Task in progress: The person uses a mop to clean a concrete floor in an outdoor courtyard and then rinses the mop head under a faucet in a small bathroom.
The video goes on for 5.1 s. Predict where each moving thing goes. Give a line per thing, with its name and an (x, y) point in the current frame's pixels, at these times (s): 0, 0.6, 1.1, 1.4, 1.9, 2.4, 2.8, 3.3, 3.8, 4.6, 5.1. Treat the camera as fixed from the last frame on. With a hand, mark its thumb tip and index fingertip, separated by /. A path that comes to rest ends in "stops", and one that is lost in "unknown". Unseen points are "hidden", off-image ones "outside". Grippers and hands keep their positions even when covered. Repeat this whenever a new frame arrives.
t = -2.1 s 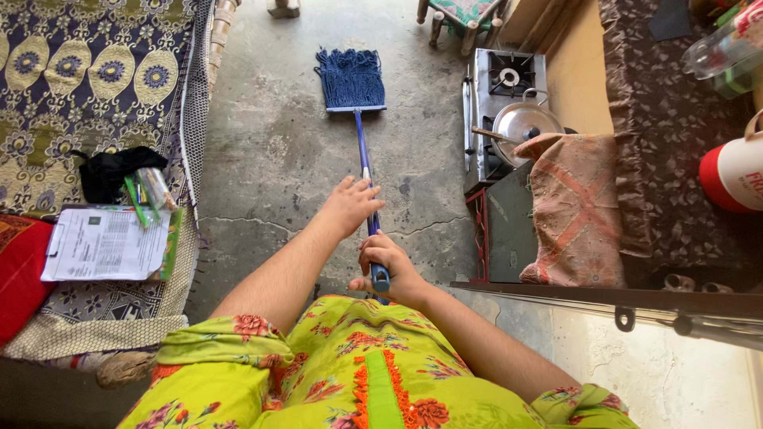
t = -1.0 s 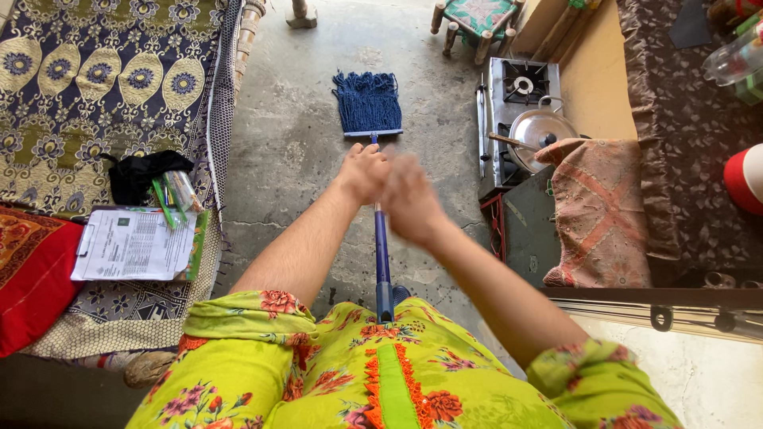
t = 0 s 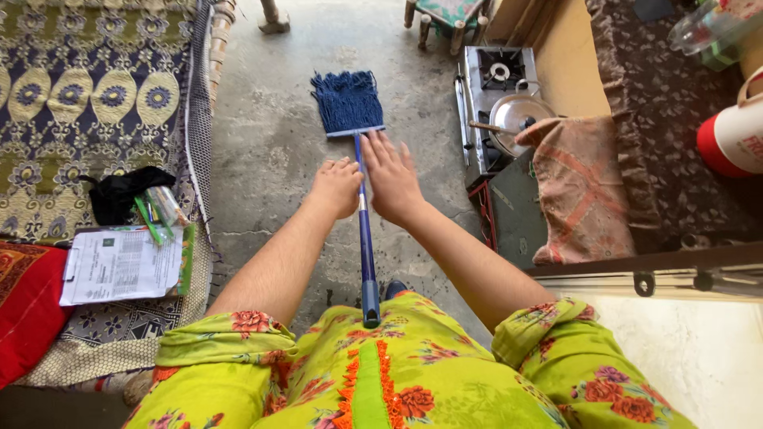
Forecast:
blue string mop with purple handle: (360, 169) (356, 184) (351, 217) (346, 236) (343, 260) (398, 296) (404, 303) (365, 276) (377, 261) (354, 231) (361, 196)
left hand: (352, 192)/(357, 176) (344, 239)/(357, 216) (351, 327)/(369, 292) (333, 363)/(359, 336) (345, 403)/(377, 375) (442, 424)/(454, 404) (461, 413)/(468, 406) (408, 367)/(414, 356) (402, 391)/(420, 350) (338, 275)/(339, 232) (327, 248)/(329, 205)
right hand: (378, 183)/(362, 132) (364, 256)/(382, 245) (345, 328)/(351, 310) (346, 356)/(355, 337) (368, 390)/(376, 391) outside/(450, 427) outside/(466, 426) (407, 397)/(412, 386) (418, 422)/(431, 382) (379, 379)/(386, 352) (370, 319)/(374, 306)

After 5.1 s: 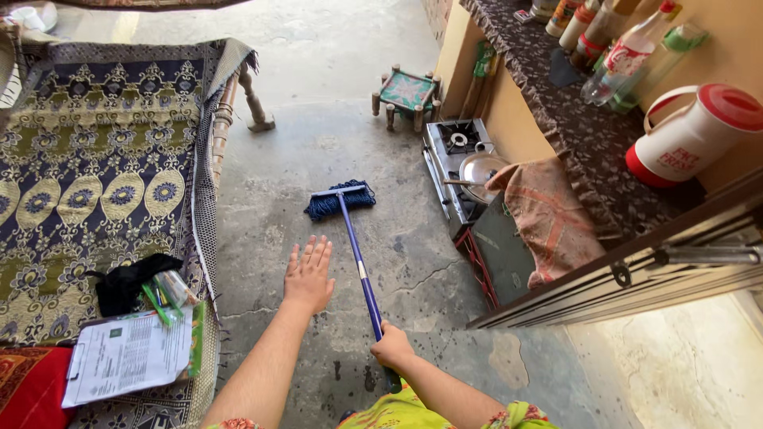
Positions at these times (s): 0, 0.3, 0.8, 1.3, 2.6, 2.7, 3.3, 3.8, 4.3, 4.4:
blue string mop with purple handle: (353, 235) (354, 215) (361, 180) (357, 165) (362, 158) (360, 161) (355, 175) (370, 191) (369, 217) (364, 231)
left hand: (331, 283)/(327, 244) (333, 251)/(325, 213) (341, 203)/(333, 167) (349, 174)/(341, 141) (340, 171)/(333, 142) (340, 172)/(334, 142) (346, 191)/(338, 159) (353, 212)/(347, 180) (351, 257)/(345, 223) (349, 272)/(344, 236)
right hand: (379, 347)/(381, 334) (378, 306)/(380, 299) (383, 244)/(383, 243) (368, 216)/(370, 218) (377, 227)/(380, 230) (378, 236)/(379, 238) (377, 253)/(378, 255) (390, 265)/(391, 267) (381, 294)/(382, 295) (372, 313)/(374, 315)

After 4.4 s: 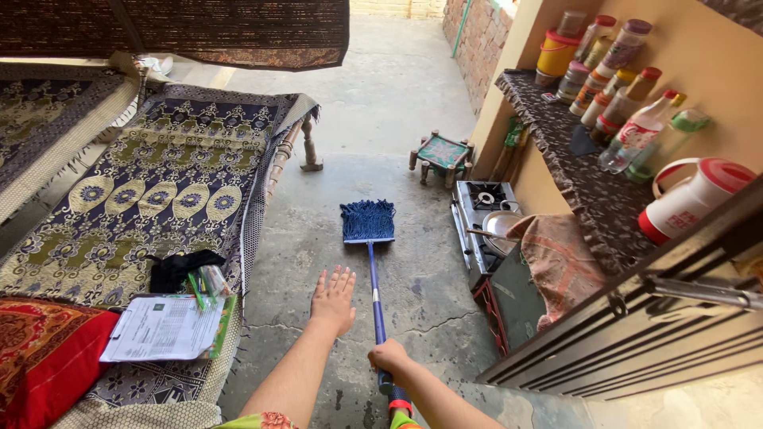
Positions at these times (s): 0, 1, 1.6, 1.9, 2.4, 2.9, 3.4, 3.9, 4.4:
blue string mop with purple handle: (373, 271) (378, 258) (373, 246) (373, 219) (378, 184) (382, 161) (377, 151) (380, 136) (386, 116)
left hand: (352, 310)/(351, 273) (387, 354)/(400, 295) (407, 342)/(387, 277) (396, 299)/(382, 265) (411, 243)/(390, 190) (404, 217)/(389, 164) (399, 195)/(381, 156) (395, 183)/(380, 149) (405, 157)/(392, 129)
right hand: (372, 358)/(374, 360) (396, 336)/(400, 340) (378, 300)/(381, 308) (373, 283)/(375, 289) (380, 231)/(385, 238) (378, 209)/(384, 216) (375, 194)/(383, 203) (375, 180)/(381, 187) (388, 155)/(392, 165)

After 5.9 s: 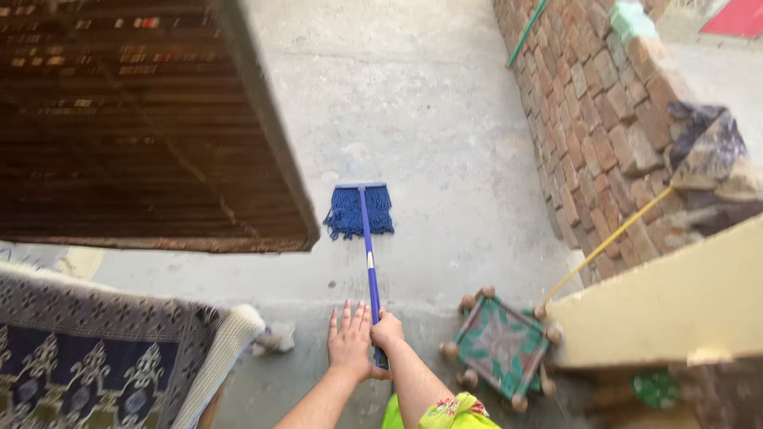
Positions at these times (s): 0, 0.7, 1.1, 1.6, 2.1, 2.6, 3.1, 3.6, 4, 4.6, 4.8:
blue string mop with purple handle: (367, 229) (370, 192) (361, 165) (351, 125) (349, 102) (345, 85) (339, 76) (339, 76) (346, 66) (354, 85) (360, 93)
left hand: (388, 381)/(363, 306) (379, 285)/(379, 244) (370, 237)/(368, 203) (360, 187)/(354, 155) (355, 154)/(347, 127) (354, 141)/(345, 115) (341, 146)/(335, 114) (350, 146)/(342, 111) (378, 124)/(363, 99) (406, 152)/(388, 135) (414, 166)/(397, 147)
right hand: (370, 325)/(375, 313) (378, 294)/(385, 299) (372, 249)/(376, 262) (360, 195)/(365, 208) (359, 167)/(364, 178) (357, 151)/(362, 161) (340, 154)/(352, 154) (348, 151)/(351, 156) (371, 129)/(378, 133) (390, 161)/(397, 163) (399, 171)/(405, 173)

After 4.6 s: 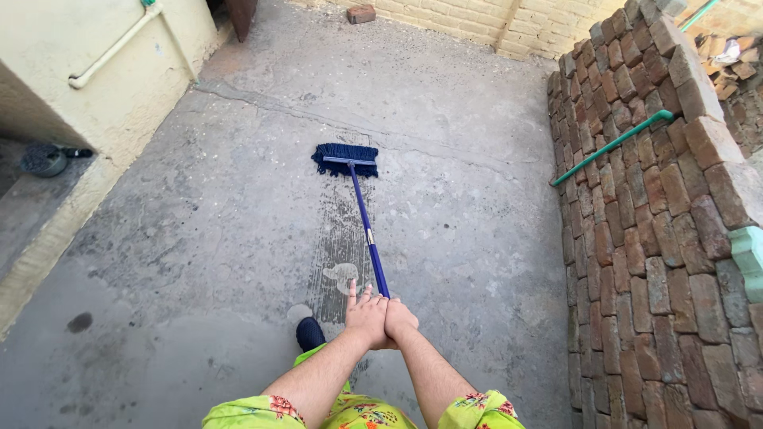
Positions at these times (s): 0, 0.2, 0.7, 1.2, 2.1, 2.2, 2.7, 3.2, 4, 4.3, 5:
blue string mop with purple handle: (361, 203) (365, 220) (371, 260) (367, 312) outside outside outside outside outside outside outside
left hand: (401, 349)/(385, 298) (406, 380)/(392, 326) outside/(382, 375) outside/(365, 417) outside outside outside outside outside outside outside
right hand: (382, 313)/(390, 311) (388, 335)/(396, 332) (385, 379)/(403, 363) outside/(392, 421) unknown

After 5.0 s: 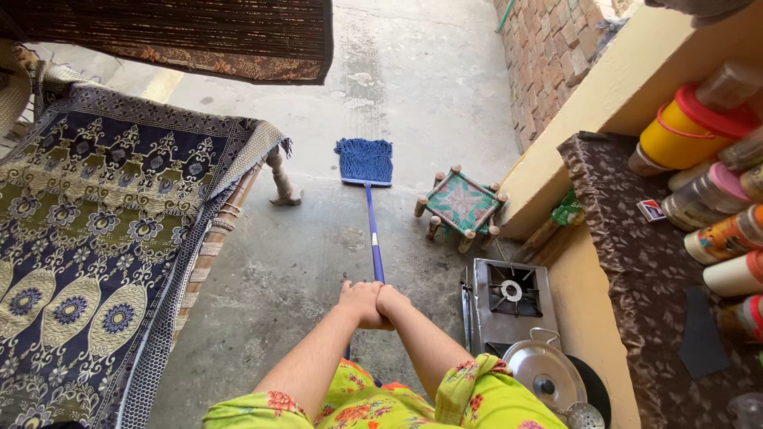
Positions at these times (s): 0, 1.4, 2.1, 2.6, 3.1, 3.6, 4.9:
blue string mop with purple handle: (371, 212) (327, 386) outside outside outside outside outside
left hand: (392, 330)/(384, 292) outside outside outside outside outside outside

